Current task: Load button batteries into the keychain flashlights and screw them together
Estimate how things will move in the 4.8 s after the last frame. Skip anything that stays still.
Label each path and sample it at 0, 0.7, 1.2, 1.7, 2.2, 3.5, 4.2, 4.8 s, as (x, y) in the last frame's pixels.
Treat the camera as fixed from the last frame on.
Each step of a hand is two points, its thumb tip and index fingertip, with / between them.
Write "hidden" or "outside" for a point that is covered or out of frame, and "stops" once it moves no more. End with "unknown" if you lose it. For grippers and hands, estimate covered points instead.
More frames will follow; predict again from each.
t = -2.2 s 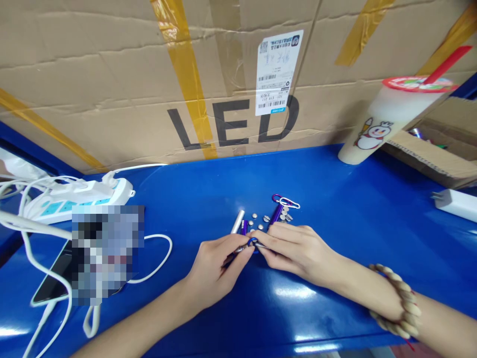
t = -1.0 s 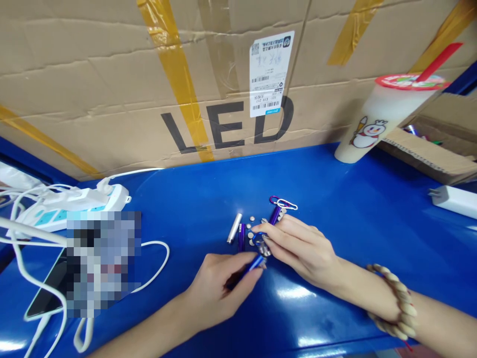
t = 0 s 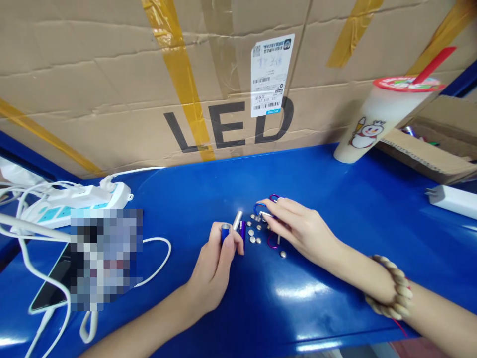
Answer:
blue flashlight barrel: (225, 234) (227, 247) (231, 255) (231, 252) (221, 241) (225, 241) (228, 241) (232, 241)
blue flashlight half with carabiner: (261, 210) (259, 215) (257, 215) (257, 217) (251, 233) (275, 195) (270, 201) (267, 209)
small metal end cap: hidden hidden hidden hidden hidden (246, 237) (250, 264) (247, 258)
left hand: (228, 233)/(236, 245) (245, 244)/(236, 247) (248, 251)/(240, 255) (250, 251)/(247, 244) (251, 244)/(227, 242) (247, 241)/(235, 240) (232, 243)/(240, 248) (250, 261)/(268, 248)
right hand: (269, 219)/(259, 204) (269, 220)/(256, 208) (265, 221)/(254, 209) (266, 224)/(252, 216) (259, 235)/(247, 233) (281, 196)/(270, 190) (266, 222)/(258, 218) (255, 268)/(246, 256)

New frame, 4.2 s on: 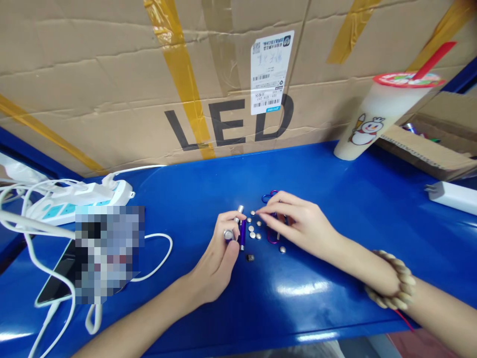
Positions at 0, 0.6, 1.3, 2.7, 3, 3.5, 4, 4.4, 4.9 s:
blue flashlight barrel: (229, 236) (232, 235) hidden (234, 244) (236, 249) hidden hidden hidden (227, 241)
purple flashlight barrel: (242, 234) (242, 234) (242, 234) (242, 234) (243, 222) (236, 228) (240, 230) (249, 226) (238, 232)
blue flashlight half with carabiner: (270, 197) (267, 205) (265, 214) (274, 197) (274, 197) (273, 197) (272, 196) (275, 186) (281, 193)
purple flashlight half with carabiner: (274, 213) (274, 213) (274, 213) (274, 213) (275, 210) (276, 206) (276, 208) (269, 200) (268, 200)
small metal end cap: (250, 258) (248, 251) (267, 221) stops
left hand: (233, 237)/(240, 242) (250, 254)/(268, 242) (245, 244)/(241, 267) (243, 239)/(253, 226) (246, 242)/(256, 225) (237, 232)/(244, 214) (239, 231)/(246, 227) (243, 233)/(249, 234) (240, 232)/(243, 231)
right hand: (266, 217)/(258, 214) (255, 261)/(246, 250) (274, 213)/(262, 211) (314, 168)/(310, 160) (263, 250)/(252, 219) (270, 219)/(263, 196) (279, 200)/(271, 194) (279, 200)/(272, 189) (263, 239)/(251, 230)

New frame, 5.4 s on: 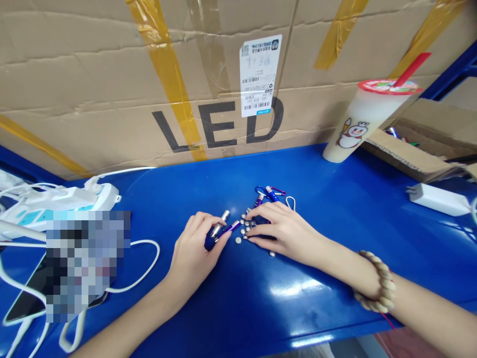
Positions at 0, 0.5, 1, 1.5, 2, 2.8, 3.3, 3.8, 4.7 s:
silver flashlight barrel: (221, 223) (221, 226) (221, 228) (221, 230) (225, 240) (224, 241) (225, 241) (224, 240) (231, 249)
purple flashlight barrel: (228, 230) (225, 228) (226, 229) (218, 235) (230, 228) stops
button battery: hidden hidden hidden hidden hidden hidden (263, 227) (259, 227) (240, 245)
left hand: (225, 230)/(224, 225) (223, 229)/(224, 220) (225, 231)/(225, 223) (227, 230)/(227, 229) (231, 236)/(228, 249) (230, 239)/(224, 252) (231, 239)/(225, 253) (229, 238)/(226, 252) (240, 249)/(236, 255)
right hand: (251, 239)/(245, 235) (248, 244)/(241, 241) (248, 247)/(238, 244) (246, 246)/(239, 245) (248, 240)/(246, 240) (261, 237)/(259, 225) (264, 226)/(256, 227) (261, 228)/(257, 228) (249, 251)/(241, 245)

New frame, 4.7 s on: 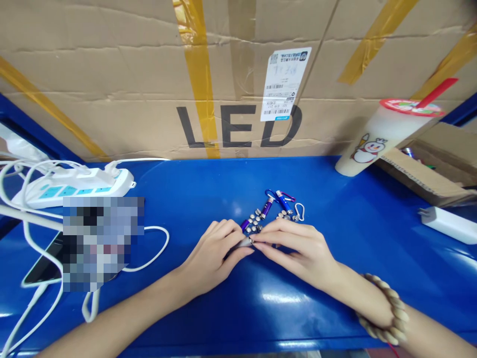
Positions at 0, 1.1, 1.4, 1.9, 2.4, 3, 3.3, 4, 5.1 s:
silver flashlight barrel: (244, 243) (243, 241) (243, 238) (237, 229) (239, 232) (238, 232) (244, 242) (240, 233) (243, 238)
left hand: (250, 245)/(244, 251) (246, 241)/(248, 245) (246, 240)/(247, 241) (238, 230)/(240, 232) (236, 232)/(243, 234) (244, 235)/(242, 236) (249, 246)/(252, 243) (242, 237)/(243, 236) (246, 243)/(245, 239)
right hand: (260, 247)/(253, 240) (257, 251)/(250, 243) (259, 246)/(250, 242) (253, 246)/(247, 239) (255, 243)/(248, 239) (261, 238)/(255, 231) (262, 246)/(255, 240) (254, 241)/(248, 231) (254, 242)/(254, 241)

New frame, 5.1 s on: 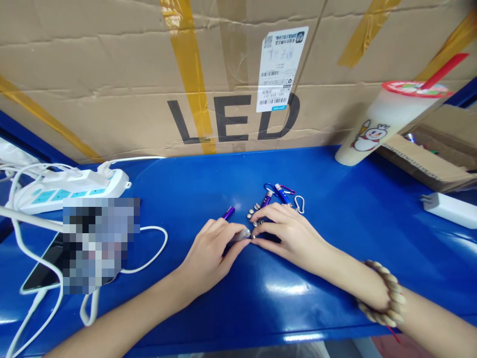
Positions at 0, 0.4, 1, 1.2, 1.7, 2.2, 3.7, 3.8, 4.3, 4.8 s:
silver flashlight barrel: (242, 235) (244, 236) (241, 231) (242, 234) (237, 233) (238, 233) (245, 240) (246, 243) (247, 245) (251, 254)
small metal end cap: hidden hidden hidden hidden hidden hidden (258, 232) (255, 241) (256, 245) (259, 254)
left hand: (246, 239)/(245, 235) (247, 241)/(249, 238) (243, 235)/(244, 235) (244, 237)/(245, 236) (244, 236)/(241, 243) (242, 234)/(245, 237) (250, 246)/(251, 243) (251, 247)/(252, 244) (250, 247)/(257, 241) (254, 256)/(259, 251)
right hand: (254, 238)/(254, 236) (267, 235)/(259, 228) (259, 229)/(254, 217) (259, 229)/(255, 221) (261, 226)/(258, 216) (261, 228)/(257, 221) (258, 232)/(258, 230) (256, 240)/(257, 239) (255, 248)/(257, 243) (254, 255)/(261, 251)

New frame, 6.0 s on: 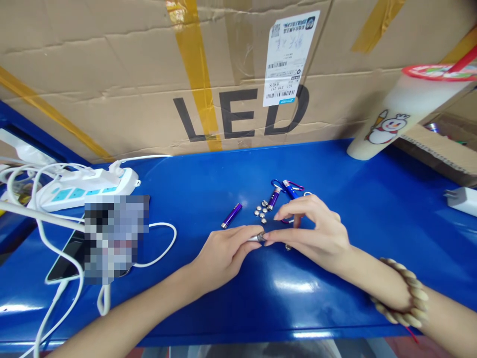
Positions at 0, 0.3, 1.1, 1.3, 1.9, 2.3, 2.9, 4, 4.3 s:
left hand: (256, 240)/(264, 236) (259, 245)/(266, 245) (259, 244)/(261, 249) (257, 243)/(262, 246) (263, 244)/(265, 236) (257, 241)/(265, 235) (256, 238)/(263, 239) (255, 243)/(264, 250) (255, 241)/(264, 250)
right hand: (276, 232)/(268, 239) (271, 239)/(268, 241) (266, 241)/(265, 242) (261, 249)/(263, 240) (259, 248)/(263, 238) (261, 241)/(266, 234) (279, 233)/(267, 234) (273, 241)/(270, 242) (265, 242)/(267, 242)

